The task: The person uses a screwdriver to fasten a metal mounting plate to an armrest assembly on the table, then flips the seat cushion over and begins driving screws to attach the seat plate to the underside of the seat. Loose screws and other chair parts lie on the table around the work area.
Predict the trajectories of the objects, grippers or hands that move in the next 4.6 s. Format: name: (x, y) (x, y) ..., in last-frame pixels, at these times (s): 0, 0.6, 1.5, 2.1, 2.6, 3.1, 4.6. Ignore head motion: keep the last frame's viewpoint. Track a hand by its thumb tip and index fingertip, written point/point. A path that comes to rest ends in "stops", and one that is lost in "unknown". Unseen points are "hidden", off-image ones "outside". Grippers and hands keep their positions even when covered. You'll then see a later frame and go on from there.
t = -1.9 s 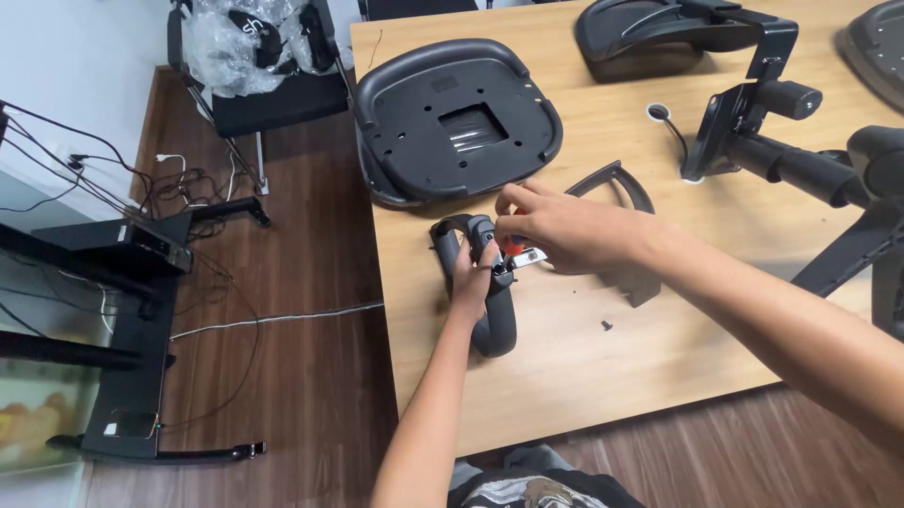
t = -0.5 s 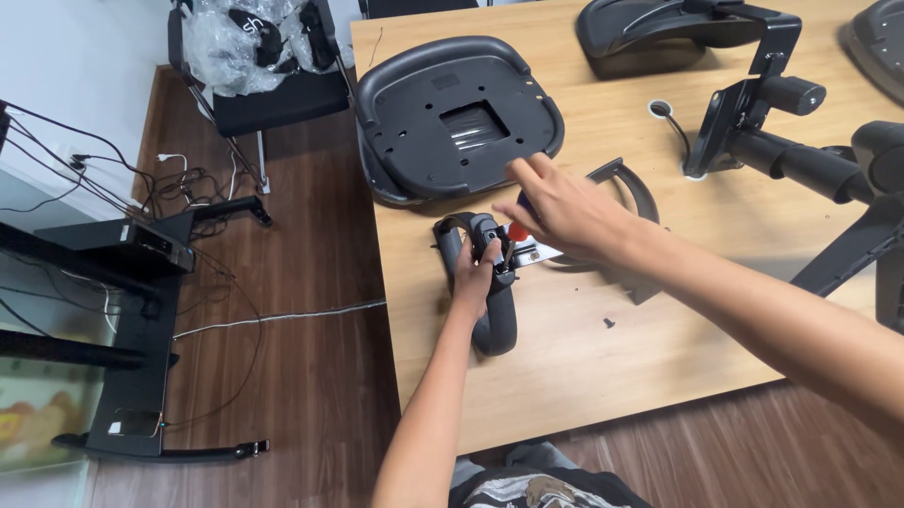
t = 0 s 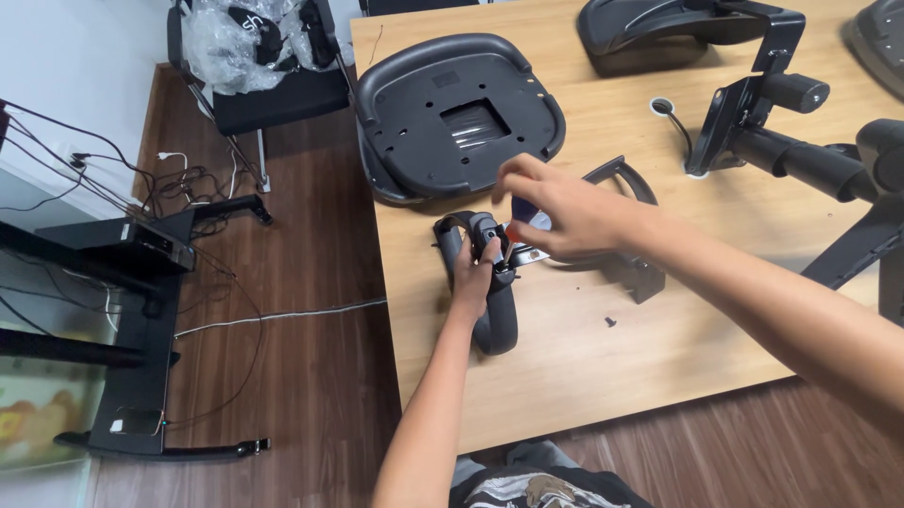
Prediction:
metal mounting plate: (531, 246) (533, 241) (535, 229) (536, 241) (536, 248) (534, 243) (468, 254)
orange and blue screwdriver: (517, 227) (514, 221) hidden hidden hidden (581, 304) (472, 221)
left hand: (498, 239)/(490, 223) (496, 239)/(490, 225) (497, 238)/(493, 225) (501, 242)/(495, 227) (501, 248)/(495, 230) (498, 245)/(494, 228) (510, 274)/(512, 265)
right hand: (513, 229)/(503, 201) (538, 217)/(500, 197) (505, 272)/(506, 249) (569, 310)/(572, 304) (569, 315)/(568, 313) (542, 256)/(541, 258) (456, 246)/(446, 236)

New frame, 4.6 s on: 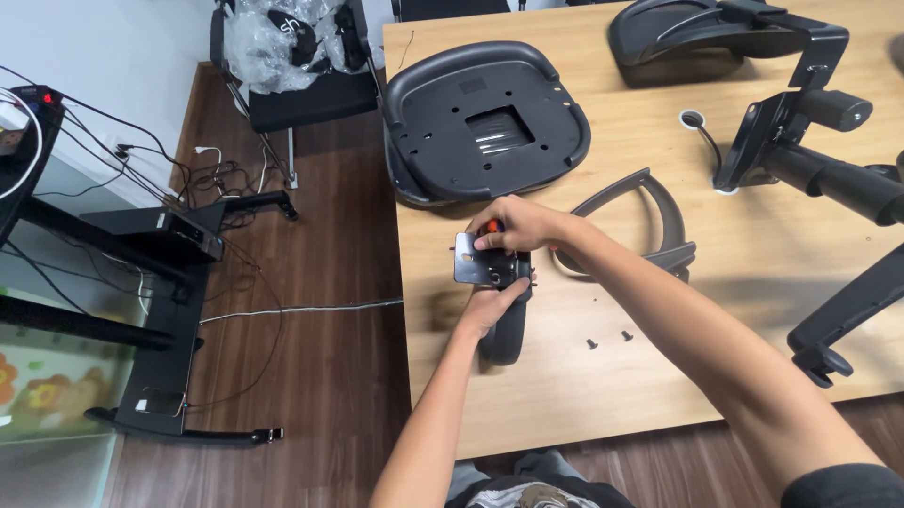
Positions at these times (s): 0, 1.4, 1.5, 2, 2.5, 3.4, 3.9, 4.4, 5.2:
orange and blue screwdriver: (493, 227) (663, 297) (634, 293) (579, 288) (590, 291) (587, 332) (561, 243) (535, 244) (538, 248)
small black screw: (592, 343) (592, 343) (592, 343) (592, 343) (592, 343) (552, 277) (531, 243) hidden hidden
left hand: (529, 281)/(531, 272) (526, 281)/(505, 241) (528, 282)/(503, 238) (523, 288)/(506, 245) (517, 275)/(493, 236) (516, 274)/(517, 267) (516, 274)/(494, 232) (522, 274)/(502, 235) (521, 273)/(514, 242)
right hand: (476, 251)/(466, 241) (612, 252)/(615, 256) (580, 246)/(580, 250) (520, 257)/(516, 234) (541, 239)/(538, 240) (579, 340)/(587, 338) (534, 248)/(535, 242) (518, 260)/(523, 247) (518, 251)/(523, 241)

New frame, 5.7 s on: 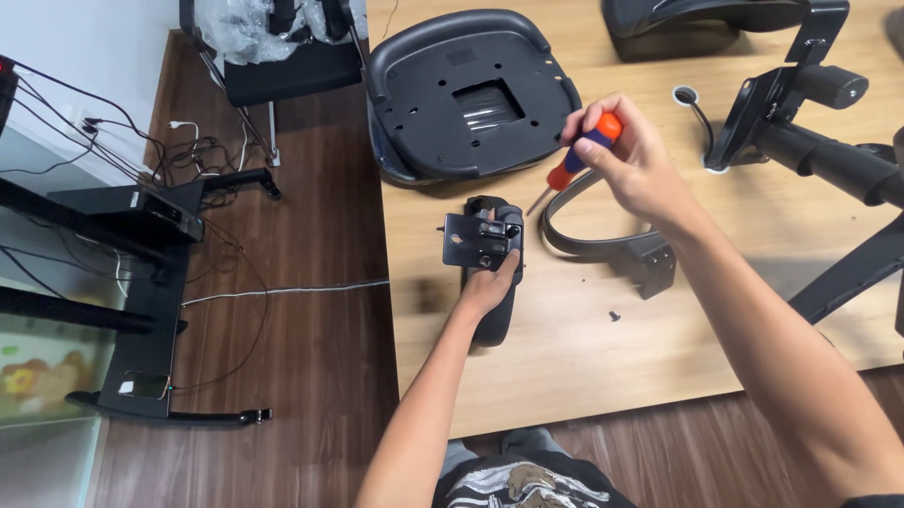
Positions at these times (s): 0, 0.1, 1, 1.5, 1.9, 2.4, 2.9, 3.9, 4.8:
orange and blue screwdriver: (562, 175) (555, 185) (546, 196) (541, 201) (539, 206) (531, 210) (531, 208) (531, 212) (546, 206)
left hand: (515, 252)/(492, 215) (517, 254)/(506, 231) (517, 251)/(495, 215) stops
right hand: (576, 148)/(588, 128) (564, 165)/(578, 146) (554, 180)/(566, 166) (545, 190)/(554, 174) (557, 217)/(550, 182) (540, 208)/(532, 171) (544, 205)/(543, 172) (550, 214)/(536, 180) (544, 186)/(566, 166)

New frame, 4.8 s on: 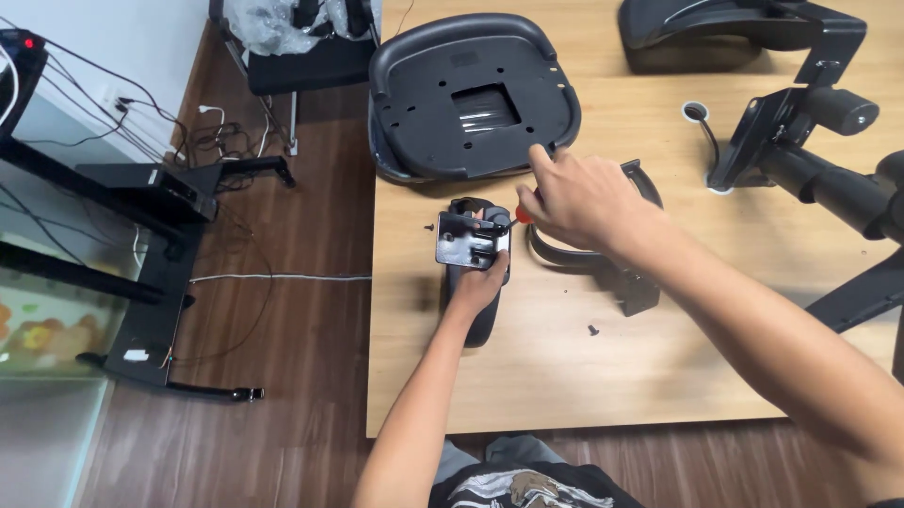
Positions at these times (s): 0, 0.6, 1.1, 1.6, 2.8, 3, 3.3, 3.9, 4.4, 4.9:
left hand: (503, 252)/(481, 216) (499, 250)/(476, 214) (503, 252)/(482, 213) (508, 251)/(496, 218) (515, 253)/(503, 219) (517, 254)/(509, 235) (512, 253)/(510, 239) (505, 250)/(490, 215) stops
right hand: (523, 192)/(547, 174) (547, 189)/(556, 165) (531, 210)/(542, 179) (531, 202)/(552, 180) (516, 189)/(535, 170) (520, 172)/(548, 169) (522, 185)/(544, 178) (517, 181)/(545, 175) (517, 186)/(548, 173) (504, 187)/(539, 176)

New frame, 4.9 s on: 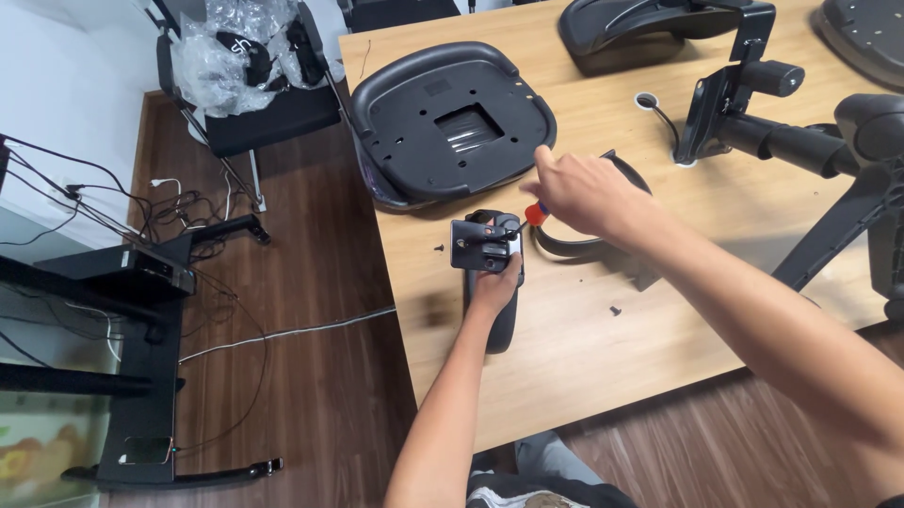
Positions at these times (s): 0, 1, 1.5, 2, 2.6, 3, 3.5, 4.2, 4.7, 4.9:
orange and blue screwdriver: (535, 213) (536, 211) (550, 209) (597, 242) (611, 301) (608, 295) (541, 251) (534, 242) stops
left hand: (519, 255)/(495, 222) (518, 250)/(494, 221) (522, 252)/(499, 225) (521, 247)/(485, 219) (514, 248)/(497, 231) (495, 241)/(479, 222) (496, 244)/(480, 225) (508, 246)/(520, 256) (507, 263)/(512, 254) (509, 266)/(508, 250)
right hand: (524, 189)/(555, 172) (536, 214)/(561, 195) (555, 213)/(582, 194) (610, 260)/(601, 242) (598, 311)/(610, 299) (592, 304)/(601, 300) (519, 267)/(521, 259) (509, 262)/(529, 267) (519, 259)/(515, 263) (518, 260)/(522, 267)

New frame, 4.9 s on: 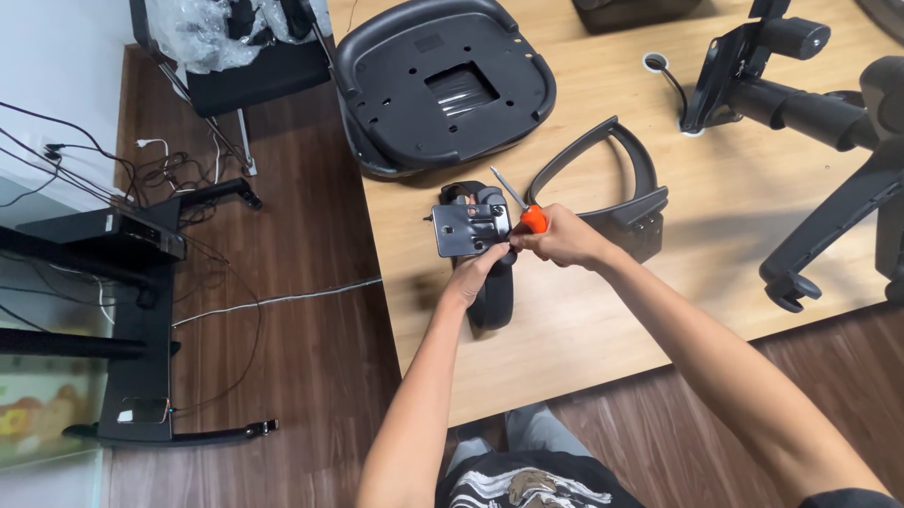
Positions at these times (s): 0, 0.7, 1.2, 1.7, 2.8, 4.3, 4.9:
orange and blue screwdriver: (534, 220) (526, 220) (528, 225) (566, 210) (555, 231) (534, 227) (532, 227)
left hand: (504, 246)/(504, 228) (487, 221)/(476, 189) (503, 241)/(474, 196) (499, 238)/(472, 195) (497, 239)/(471, 193) (512, 254)/(476, 196) (509, 247)/(491, 214)
right hand: (513, 241)/(517, 248) (509, 238)/(517, 246) (506, 244)/(519, 248) (577, 227)/(571, 198) (564, 240)/(573, 222) (535, 223)/(552, 203) (543, 211)/(562, 193)

